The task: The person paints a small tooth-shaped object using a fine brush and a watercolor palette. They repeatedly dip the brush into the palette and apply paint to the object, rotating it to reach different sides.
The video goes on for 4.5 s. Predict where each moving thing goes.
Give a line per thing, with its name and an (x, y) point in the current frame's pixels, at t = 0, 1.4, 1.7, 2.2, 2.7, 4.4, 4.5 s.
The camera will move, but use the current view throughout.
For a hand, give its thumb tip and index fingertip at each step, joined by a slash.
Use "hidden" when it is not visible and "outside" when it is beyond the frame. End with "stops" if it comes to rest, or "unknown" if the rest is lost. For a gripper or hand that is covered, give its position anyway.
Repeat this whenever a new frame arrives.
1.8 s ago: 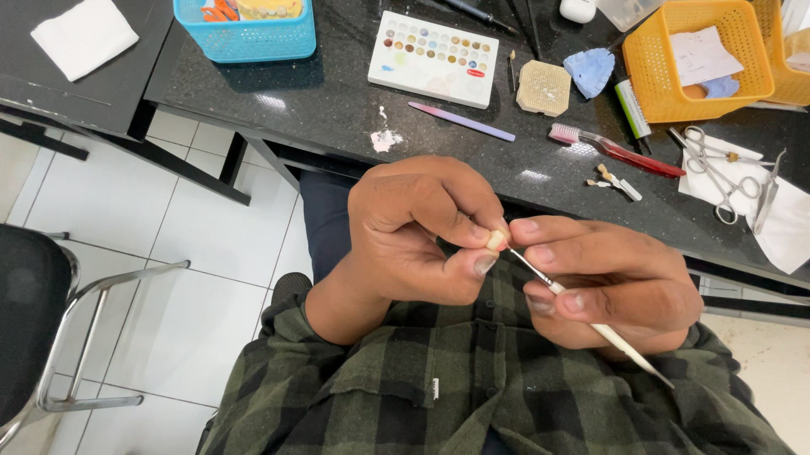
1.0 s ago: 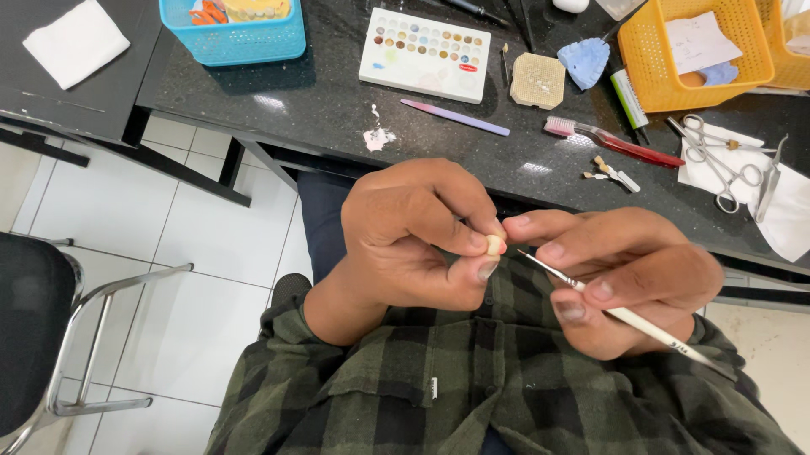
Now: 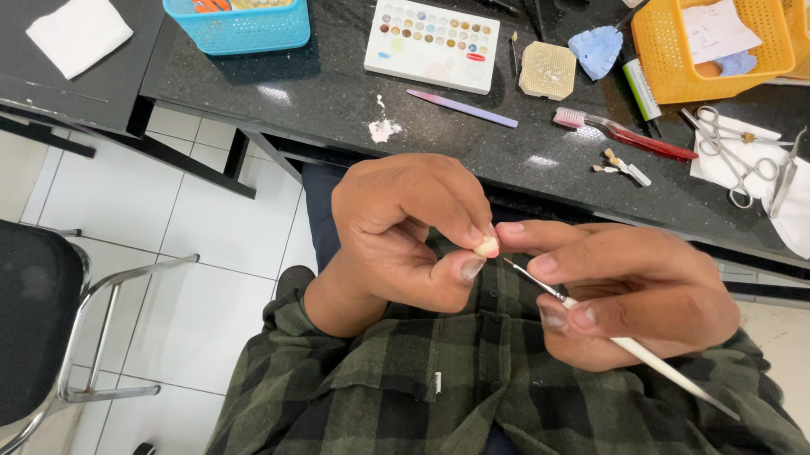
small cream tooth model: (487, 246) (493, 264) stops
left hand: (491, 253)/(469, 233) (498, 266)/(482, 257) stops
right hand: (547, 303)/(589, 293) (536, 311)/(580, 298) (534, 315)/(580, 302) (537, 318)/(580, 302) (533, 313)/(578, 299) (529, 309)/(581, 305) (528, 309)/(579, 306)

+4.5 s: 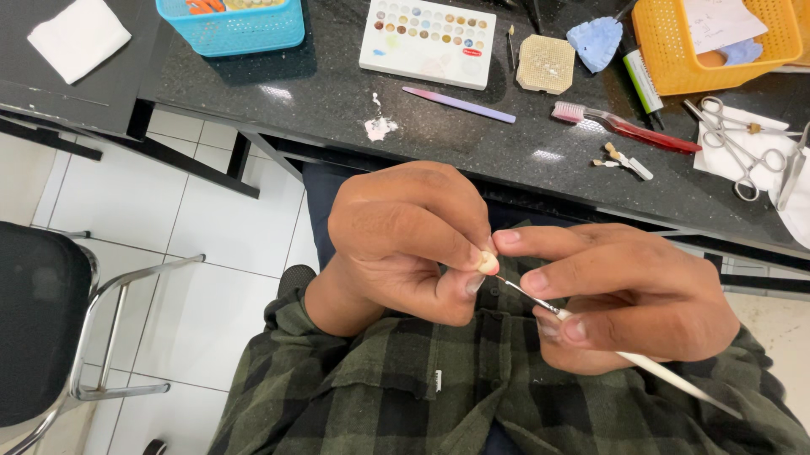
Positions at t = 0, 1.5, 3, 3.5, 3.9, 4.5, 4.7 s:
small cream tooth model: (489, 263) (492, 263) (489, 264) (490, 263) (488, 244) (480, 211) (482, 215)
fine white-handled paintbrush: (616, 348) (616, 351) (617, 343) (617, 341) (645, 310) (630, 290) (641, 282)
left hand: (492, 267)/(474, 254) (501, 266)/(478, 253) (494, 264)/(476, 255) (493, 264)/(479, 259) (494, 243)/(465, 239) (480, 227)/(452, 228) (482, 231)/(455, 232)
right hand: (524, 307)/(574, 304) (531, 317)/(584, 309) (525, 305)/(577, 299) (532, 313)/(578, 299) (592, 295)/(608, 278) (550, 248)/(575, 237) (563, 247)/(583, 236)

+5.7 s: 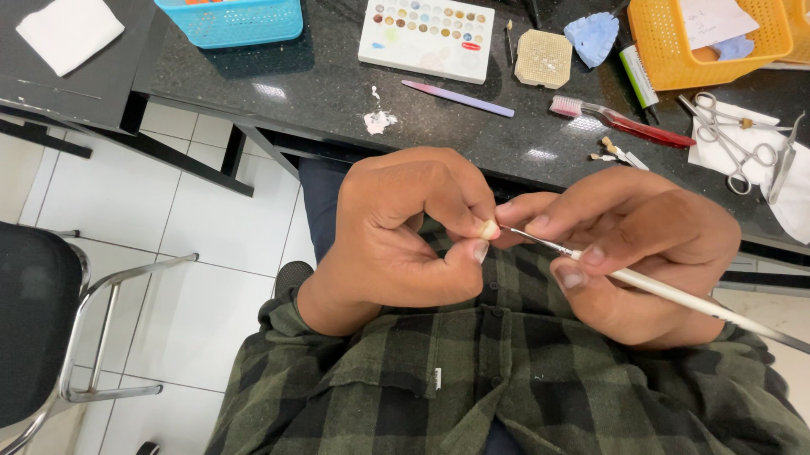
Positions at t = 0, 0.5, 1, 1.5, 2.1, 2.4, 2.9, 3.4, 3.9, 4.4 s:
small cream tooth model: (490, 230) (491, 232) (493, 235) (416, 168) (360, 144) (354, 149) (367, 151) (371, 153) (384, 151) (402, 152)
fine white-handled paintbrush: (649, 286) (646, 299) (646, 304) (612, 148) (507, 87) (507, 89) (499, 94) (493, 95) (490, 88) (480, 93)
left hand: (478, 243)/(451, 237) (487, 242)/(463, 235) (490, 247)/(463, 237) (423, 170)/(395, 173) (366, 149)/(336, 153) (357, 158)/(326, 158) (370, 157)/(340, 159) (375, 160)/(344, 162) (386, 162)/(363, 170) (400, 167)/(381, 171)
right hand: (561, 261)/(580, 248) (559, 274)/(588, 260) (558, 284)/(583, 267) (558, 108)/(576, 112) (461, 72)/(470, 67) (468, 73)/(474, 67) (457, 79)/(465, 72) (455, 81)/(459, 73) (454, 71)/(461, 64) (444, 82)/(449, 74)

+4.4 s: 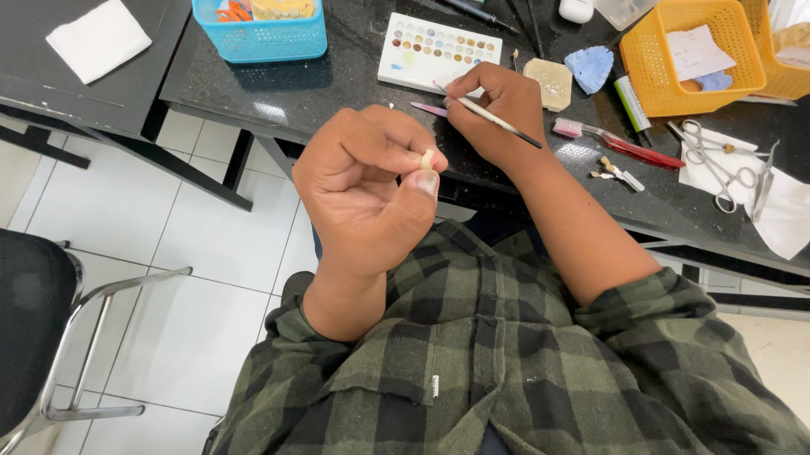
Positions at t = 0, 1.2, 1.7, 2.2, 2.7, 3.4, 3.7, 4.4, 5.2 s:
small cream tooth model: (428, 159) (501, 199) (505, 208) (505, 212) (503, 210) (506, 213) (524, 241) (554, 288) (569, 292)
fine white-handled paintbrush: (486, 115) (609, 270) (600, 279) (598, 284) (596, 285) (617, 284) (670, 284) (692, 368) (704, 362)
left hand: (425, 173)/(408, 176) (507, 211)/(477, 204) (513, 223)/(473, 211) (513, 224)/(476, 216) (512, 222)/(476, 214) (513, 223)/(482, 216) (532, 245)/(502, 237) (566, 298)/(531, 292) (578, 297)/(548, 300)
right hand: (452, 103)/(457, 96) (539, 237)/(567, 241) (539, 257)/(564, 250) (540, 261)/(565, 258) (539, 261)/(559, 259) (556, 265)/(586, 265) (606, 274)/(636, 261) (606, 330)/(657, 321) (610, 314)/(666, 312)

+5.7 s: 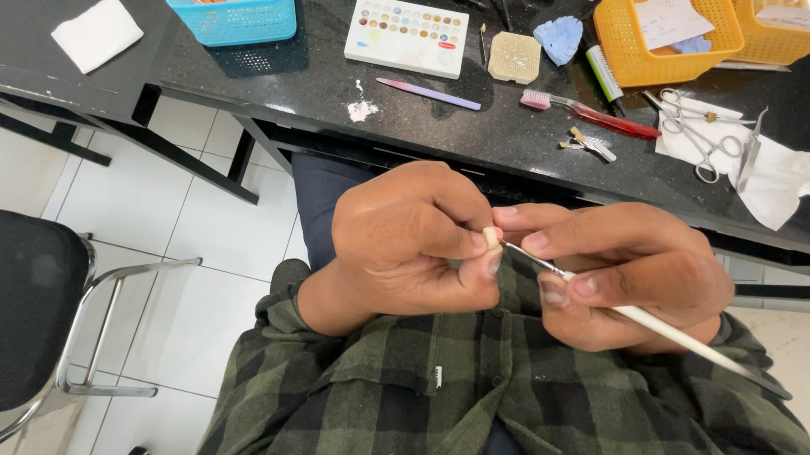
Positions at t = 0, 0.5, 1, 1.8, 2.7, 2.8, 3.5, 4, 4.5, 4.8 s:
small cream tooth model: (491, 238) (492, 239) (493, 242) (495, 243) (493, 241) (493, 242) (498, 234) (468, 202) (432, 147) (466, 134)
fine white-handled paintbrush: (633, 313) (632, 315) (633, 322) (634, 324) (632, 322) (632, 323) (664, 270) (594, 155) (554, 134) (586, 121)
left hand: (505, 246)/(470, 246) (505, 248)/(471, 248) (508, 250)/(473, 249) (507, 250)/(473, 249) (508, 250)/(474, 249) (508, 248)/(474, 247) (500, 237)/(474, 231) (465, 214)/(449, 206) (432, 154)/(420, 145) (461, 146)/(450, 131)
right hand: (550, 290)/(586, 270) (552, 273)/(599, 262) (544, 290)/(593, 275) (547, 295)/(592, 274) (538, 303)/(584, 278) (539, 301)/(586, 273) (601, 260)/(627, 238) (541, 121)/(559, 120) (497, 118)/(515, 109) (524, 106)/(541, 99)

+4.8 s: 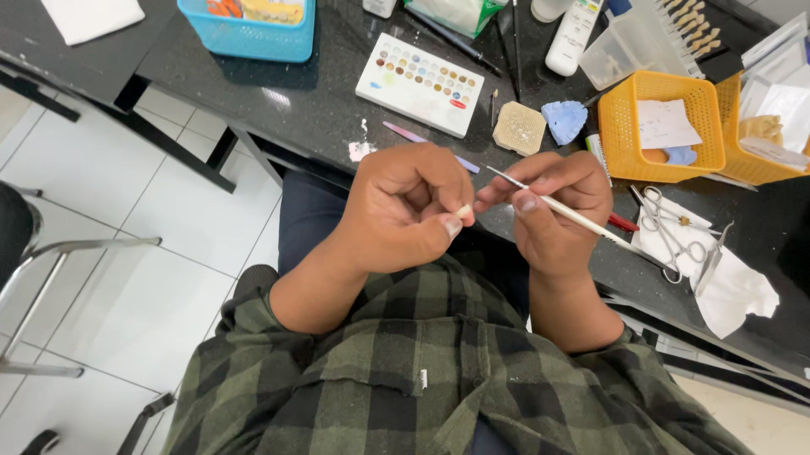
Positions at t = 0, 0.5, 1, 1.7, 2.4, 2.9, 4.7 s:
small cream tooth model: (463, 211) (506, 279) (505, 342) (345, 274) (314, 240) (282, 293) (270, 219)
fine white-handled paintbrush: (577, 219) (652, 333) (661, 403) (632, 232) (465, 48) (464, 56) hidden
left hand: (456, 221)/(448, 205) (491, 288)/(482, 275) (494, 347)/(488, 334) (346, 293)/(323, 267) (313, 257)/(294, 231) (282, 307)/(259, 277) (274, 235)/(257, 208)
right hand: (522, 190)/(539, 185) (610, 312)/(635, 287) (602, 377)/(626, 371) (593, 182)/(612, 180) (436, 42)/(439, 32) (428, 53)/(436, 44) (793, 237)/(796, 236)

